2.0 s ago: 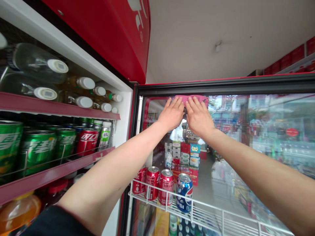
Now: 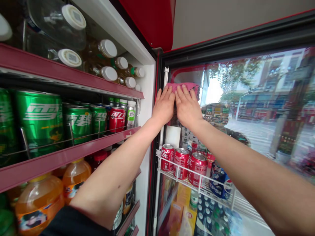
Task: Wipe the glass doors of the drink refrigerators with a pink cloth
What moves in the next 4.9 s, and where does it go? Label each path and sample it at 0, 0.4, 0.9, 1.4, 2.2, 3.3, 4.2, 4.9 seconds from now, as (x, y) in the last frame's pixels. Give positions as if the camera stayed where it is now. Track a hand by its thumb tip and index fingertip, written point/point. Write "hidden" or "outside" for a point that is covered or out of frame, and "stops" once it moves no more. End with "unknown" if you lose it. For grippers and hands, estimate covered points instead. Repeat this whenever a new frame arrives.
pink cloth: (182, 91) (180, 109) (177, 124) (186, 135) (241, 146) outside outside outside
left hand: (171, 101)/(175, 94) (169, 119)/(173, 112) (169, 137)/(172, 125) (183, 149)/(182, 137) (240, 163)/(233, 146) outside outside outside
right hand: (178, 105)/(173, 90) (177, 123)/(172, 109) (174, 135)/(169, 124) (184, 147)/(179, 137) (248, 165)/(232, 146) outside outside outside

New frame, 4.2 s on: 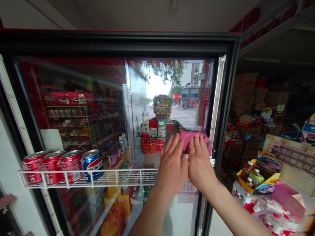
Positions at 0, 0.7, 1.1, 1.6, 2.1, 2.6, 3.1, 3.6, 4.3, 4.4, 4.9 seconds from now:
pink cloth: (194, 141) (150, 123) (126, 125) (168, 120) (186, 113) (122, 110) (146, 106) (194, 95) (127, 95) (121, 96) (162, 93)
left hand: (182, 155)/(183, 139) (125, 154)/(120, 137) (114, 152)/(106, 135) (136, 145)/(127, 126) (128, 135)/(121, 118) (119, 135)/(110, 117) (132, 129)/(124, 110) (133, 126)/(124, 106) (111, 126)/(98, 106) (113, 125)/(100, 105) (128, 122)/(117, 100)
right hand: (188, 154)/(190, 139) (141, 132)/(143, 116) (119, 140)/(113, 124) (160, 131)/(161, 114) (171, 117)/(188, 102) (114, 122)/(110, 107) (138, 121)/(135, 102) (178, 105)/(189, 86) (117, 107)/(113, 89) (113, 111)/(107, 93) (156, 109)/(150, 92)

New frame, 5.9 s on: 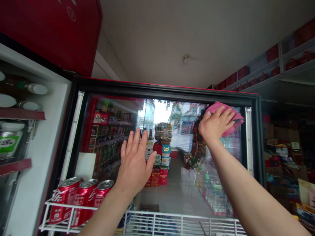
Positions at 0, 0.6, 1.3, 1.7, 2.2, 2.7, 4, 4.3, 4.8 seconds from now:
pink cloth: (224, 118) (184, 114) (142, 109) (125, 108) (103, 106) (100, 104) (90, 91) (112, 92) (113, 93)
left hand: (152, 151)/(146, 131) (122, 149)/(117, 130) (94, 147)/(90, 129) (82, 148)/(76, 128) (65, 153)/(59, 132) (59, 156)/(54, 134) (58, 159)/(54, 136) (72, 158)/(67, 134) (75, 156)/(71, 133)
right hand: (208, 113)/(222, 107) (171, 112)/(181, 102) (128, 109)/(136, 98) (111, 109)/(118, 97) (89, 107)/(93, 95) (90, 110)/(87, 101) (75, 93)/(80, 89) (100, 98)/(104, 91) (99, 99)/(102, 89)

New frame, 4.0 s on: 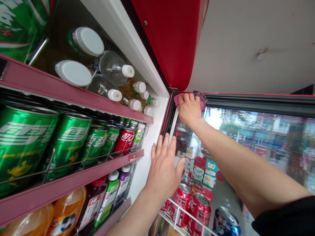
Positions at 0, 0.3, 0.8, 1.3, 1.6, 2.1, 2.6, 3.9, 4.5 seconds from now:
pink cloth: (190, 101) (214, 102) (215, 104) (264, 106) outside outside outside outside (230, 118)
left hand: (180, 158)/(176, 138) (192, 161)/(186, 138) (197, 161)/(192, 139) (233, 172)/(227, 146) (270, 181)/(260, 152) outside outside (247, 182)/(235, 154) (204, 168)/(198, 146)
right hand: (181, 103)/(181, 100) (202, 108)/(204, 101) (201, 109)/(203, 99) (247, 114)/(246, 101) (291, 119)/(289, 103) outside outside (288, 132)/(314, 116) (209, 120)/(217, 107)

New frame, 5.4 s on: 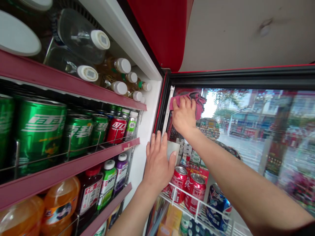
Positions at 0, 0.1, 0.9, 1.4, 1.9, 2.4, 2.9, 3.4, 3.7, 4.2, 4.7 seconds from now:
pink cloth: (188, 105) (186, 111) (181, 143) (216, 157) outside (233, 146) (182, 134) (258, 158) outside outside (298, 144)
left hand: (172, 152)/(165, 134) (170, 153)/(164, 136) (180, 161)/(170, 143) (209, 175)/(197, 153) (237, 187)/(219, 160) (207, 178)/(193, 154) (195, 173)/(180, 152) (240, 185)/(221, 157) (288, 202)/(260, 166) (314, 205)/(282, 166) (281, 183)/(254, 151)
right hand: (174, 110)/(175, 99) (171, 116)/(174, 104) (171, 151)/(169, 141) (206, 169)/(199, 161) (298, 198)/(293, 182) (221, 155)/(212, 136) (175, 145)/(170, 132) (246, 170)/(236, 150) outside outside (272, 150)/(273, 129)

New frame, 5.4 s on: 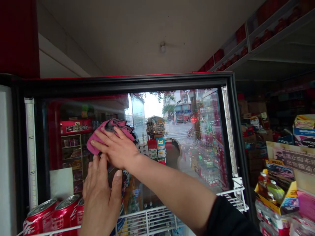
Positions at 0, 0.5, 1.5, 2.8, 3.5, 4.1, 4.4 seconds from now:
pink cloth: (111, 136) (156, 115) (211, 115) (143, 131) (152, 116) (87, 116) (65, 136)
left hand: (119, 172)/(102, 155) (152, 163)/(139, 146) (178, 161)/(166, 143) (125, 164)/(117, 147) (75, 178)/(65, 159) (49, 195)/(39, 173) (24, 207)/(17, 184)
right hand: (103, 151)/(92, 141) (149, 127)/(142, 115) (202, 122)/(201, 110) (133, 143)/(127, 129) (137, 118)/(145, 102) (69, 126)/(68, 108) (43, 149)/(40, 130)

